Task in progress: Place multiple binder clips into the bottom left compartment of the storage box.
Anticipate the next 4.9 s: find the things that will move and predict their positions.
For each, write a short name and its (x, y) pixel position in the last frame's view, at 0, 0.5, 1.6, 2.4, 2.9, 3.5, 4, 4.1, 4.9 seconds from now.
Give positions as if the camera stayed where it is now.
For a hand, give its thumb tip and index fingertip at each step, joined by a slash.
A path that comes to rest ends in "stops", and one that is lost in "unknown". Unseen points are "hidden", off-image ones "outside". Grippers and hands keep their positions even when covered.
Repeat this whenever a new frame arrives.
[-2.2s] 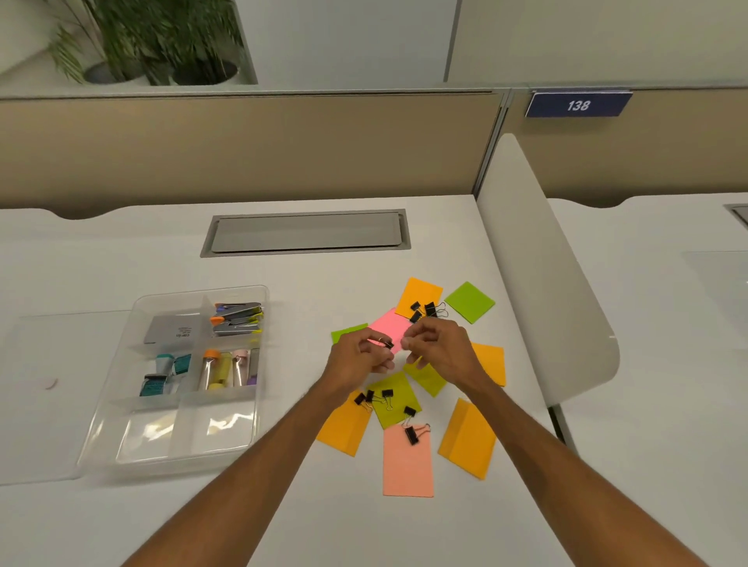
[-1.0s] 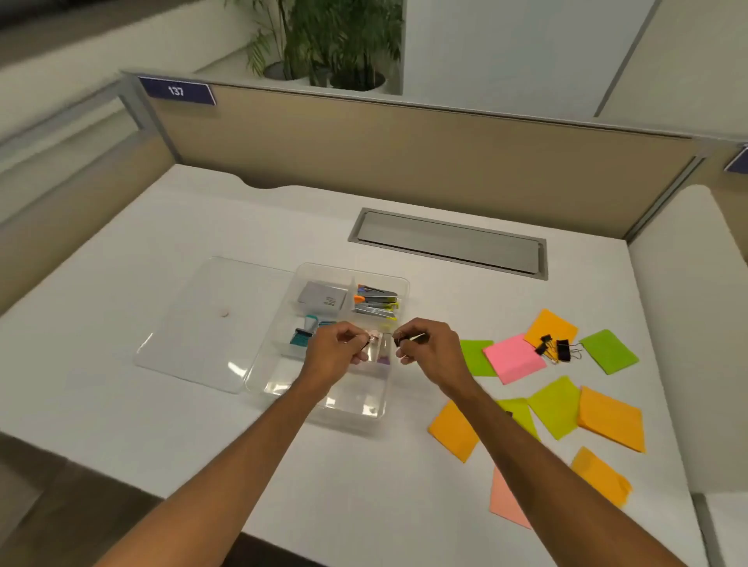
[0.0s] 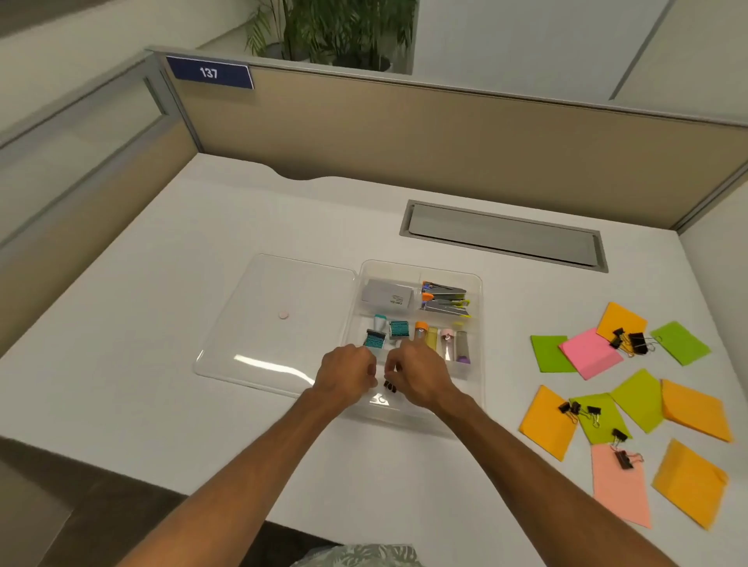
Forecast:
small black binder clip: (565, 407) (565, 407) (566, 406) (555, 384) (413, 350) (372, 381) hidden hidden hidden
large black binder clip: (624, 459) (624, 459) (631, 449) (609, 415) (464, 367) (389, 381) (383, 384) (382, 385) (372, 390)
left hand: (378, 378)/(372, 372) (438, 353)/(442, 345) (568, 406)/(579, 397) (561, 391)/(567, 386) (407, 349)/(417, 345) (373, 377)/(372, 371) (397, 353)/(398, 333) (417, 350)/(419, 331) (562, 398)/(565, 383)
right hand: (385, 372)/(386, 369) (465, 366)/(458, 367) (636, 448)/(633, 443) (621, 420)/(617, 408) (471, 383)/(468, 369) (385, 384)/(383, 374) (416, 370)/(408, 363) (437, 369)/(428, 362) (627, 437)/(628, 428)

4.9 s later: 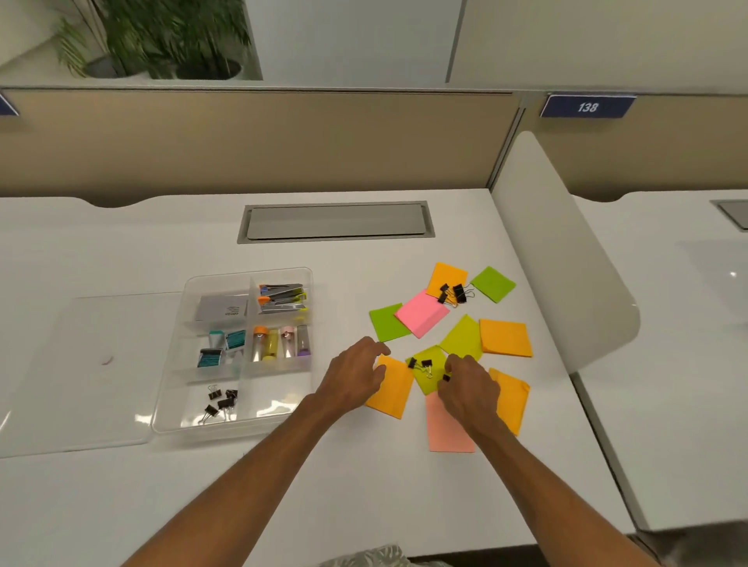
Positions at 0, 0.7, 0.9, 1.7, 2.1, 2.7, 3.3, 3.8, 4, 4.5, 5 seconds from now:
small black binder clip: (411, 362) (421, 364) (390, 363) (243, 358) (183, 386) hidden hidden hidden hidden hidden hidden
small black binder clip: (446, 378) (455, 367) (453, 368) (286, 365) (223, 382) hidden hidden hidden hidden hidden hidden
small black binder clip: (427, 364) (427, 364) (427, 364) (427, 364) (427, 364) (427, 364) (432, 361) (437, 359) (426, 356) (413, 324) (400, 319)
left hand: (383, 363)/(388, 349) (413, 364)/(413, 364) (415, 360)/(413, 359) (244, 363)/(252, 352) (189, 390)/(193, 379) (200, 384)/(211, 367) (318, 350)/(328, 342) (394, 353)/(402, 350) (411, 351)/(410, 349) (409, 320)/(413, 322) (397, 316)/(401, 316)
right hand: (449, 380)/(451, 372) (450, 376)/(452, 365) (449, 377)/(451, 365) (287, 378)/(276, 367) (217, 392)/(214, 383) (233, 375)/(222, 374) (387, 360)/(386, 348) (441, 359)/(443, 359) (424, 360)/(430, 353) (432, 318)/(435, 312) (446, 297)/(448, 291)

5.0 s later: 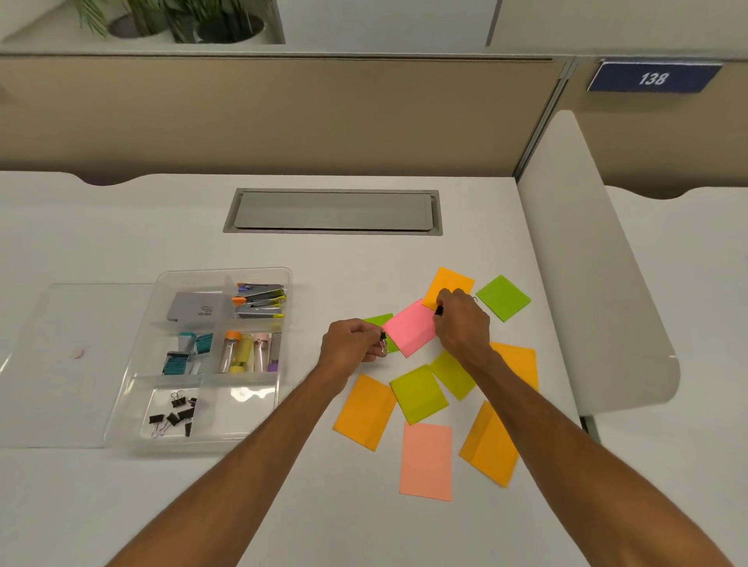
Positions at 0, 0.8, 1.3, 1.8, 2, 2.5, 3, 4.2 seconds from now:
small black binder clip: (382, 337) (313, 341) (171, 373) (164, 403) hidden hidden hidden hidden
small black binder clip: (439, 311) (356, 323) (203, 376) (184, 399) hidden hidden hidden hidden
large black binder clip: (461, 306) (461, 306) (461, 306) (461, 306) (461, 306) (461, 306) (461, 306) (419, 307)
left hand: (375, 335)/(381, 335) (300, 344)/(311, 342) (163, 385)/(162, 372) (151, 405)/(156, 392) (154, 396)/(155, 379) (238, 355)/(245, 342) (368, 356)/(370, 341) (415, 310)/(417, 303)
right hand: (441, 312)/(444, 304) (345, 331)/(353, 326) (195, 389)/(196, 381) (170, 402)/(171, 395) (172, 396)/(171, 383) (275, 359)/(271, 350) (411, 344)/(415, 333) (419, 324)/(424, 299)

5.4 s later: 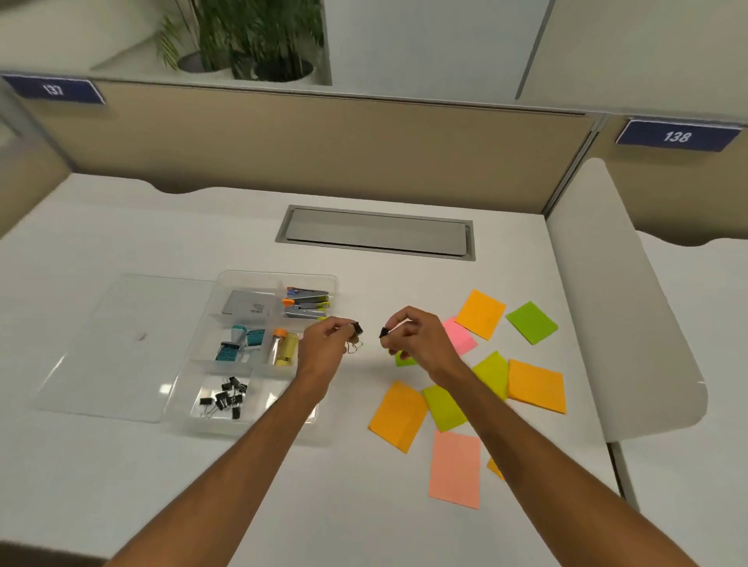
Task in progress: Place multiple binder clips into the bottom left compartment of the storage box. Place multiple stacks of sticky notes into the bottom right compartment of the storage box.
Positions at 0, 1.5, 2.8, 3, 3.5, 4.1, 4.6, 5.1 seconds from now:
orange sticky note stack: (399, 416) (399, 416) (404, 420) (400, 414) (390, 394) (307, 370) (257, 407) (276, 419)
lime sticky note stack: (444, 407) (444, 407) (444, 403) (440, 399) (435, 401) (416, 371) (346, 367) (307, 371)
left hand: (349, 327)/(358, 324) (205, 367)/(208, 357) (409, 436)/(384, 385) (400, 434)/(378, 382) (391, 387)/(379, 387) (306, 344)/(309, 351) (283, 381)/(294, 375) (267, 369)/(271, 368)
right hand: (384, 344)/(390, 334) (227, 375)/(224, 368) (441, 413)/(468, 399) (434, 413)/(467, 393) (427, 418)/(469, 389) (422, 372)/(426, 368) (354, 361)/(357, 352) (314, 373)/(314, 362)

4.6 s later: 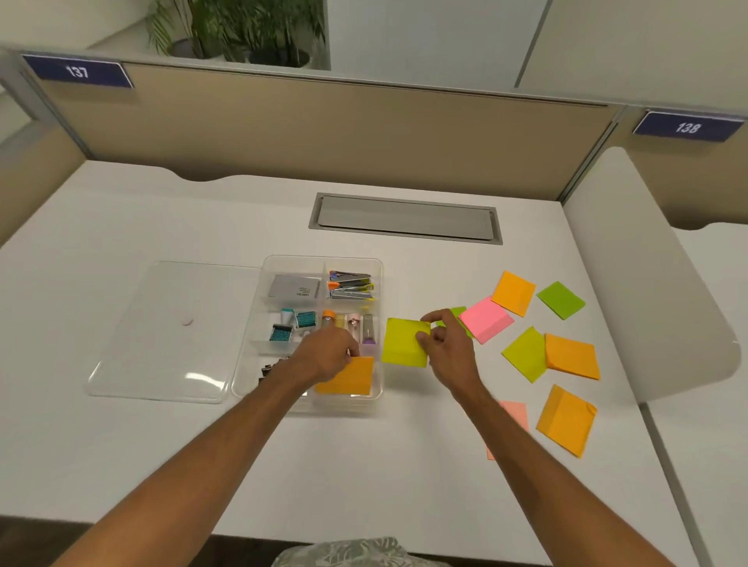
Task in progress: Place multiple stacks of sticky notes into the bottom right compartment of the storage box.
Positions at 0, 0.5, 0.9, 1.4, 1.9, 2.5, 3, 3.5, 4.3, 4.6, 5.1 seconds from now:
orange sticky note stack: (347, 375) (371, 384) (371, 384) (371, 384) (371, 384) (371, 384) (371, 384) (371, 384) (371, 384) hidden hidden
lime sticky note stack: (407, 343) (369, 347) (345, 378) (344, 377) (344, 377) (344, 377) (344, 377) (344, 377) hidden hidden hidden
salmon sticky note stack: (511, 421) (511, 421) (511, 421) (511, 421) (511, 421) (517, 441) (520, 418) (470, 373) (350, 374) (344, 375) hidden
orange sticky note stack: (567, 421) (567, 421) (567, 421) (567, 421) (567, 421) (557, 418) (554, 420) (533, 394) (429, 359) (390, 354) (341, 376)
left hand: (351, 356)/(358, 351) (333, 345)/(335, 345) (313, 332)/(324, 319) (343, 334)/(351, 327) (484, 398)/(488, 378) (524, 457)/(517, 401) (522, 398)/(519, 390) (460, 352)/(463, 340) (334, 355)/(334, 351) (328, 354)/(324, 350) (299, 340)/(301, 329)
right hand: (421, 335)/(424, 326) (384, 346)/(384, 336) (363, 363)/(350, 360) (377, 351)/(372, 346) (525, 396)/(523, 383) (570, 437)/(581, 394) (564, 434)/(576, 398) (548, 379)/(548, 363) (442, 348)/(444, 336) (405, 345)/(409, 336) (353, 363)/(349, 356)

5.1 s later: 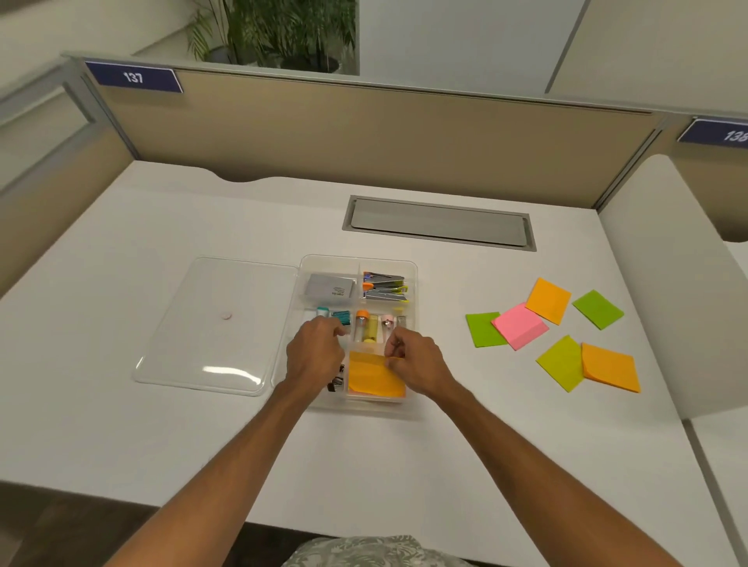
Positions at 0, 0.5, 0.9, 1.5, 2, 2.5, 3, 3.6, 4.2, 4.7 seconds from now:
lime sticky note stack: (562, 362) (562, 362) (562, 362) (562, 362) (567, 359) (566, 363) (553, 355) (449, 341) (381, 370) (382, 373)
orange sticky note stack: (610, 367) (610, 367) (610, 367) (590, 361) (588, 369) (607, 374) (592, 375) (497, 367) (442, 353) (420, 346)
left hand: (338, 338)/(340, 327) (360, 339)/(362, 336) (420, 342)/(426, 338) (544, 370)/(543, 359) (573, 375)/(555, 346) (570, 384)/(550, 347) (549, 347)/(541, 341) (432, 330)/(435, 324) (365, 346)/(372, 346) (371, 345)/(379, 339)
right hand: (390, 362)/(387, 355) (395, 359)/(389, 348) (457, 355)/(454, 345) (601, 377)/(601, 351) (615, 380)/(612, 354) (633, 370)/(633, 366) (621, 372)/(618, 366) (522, 362)/(521, 355) (460, 343)/(459, 339) (438, 334)/(430, 330)

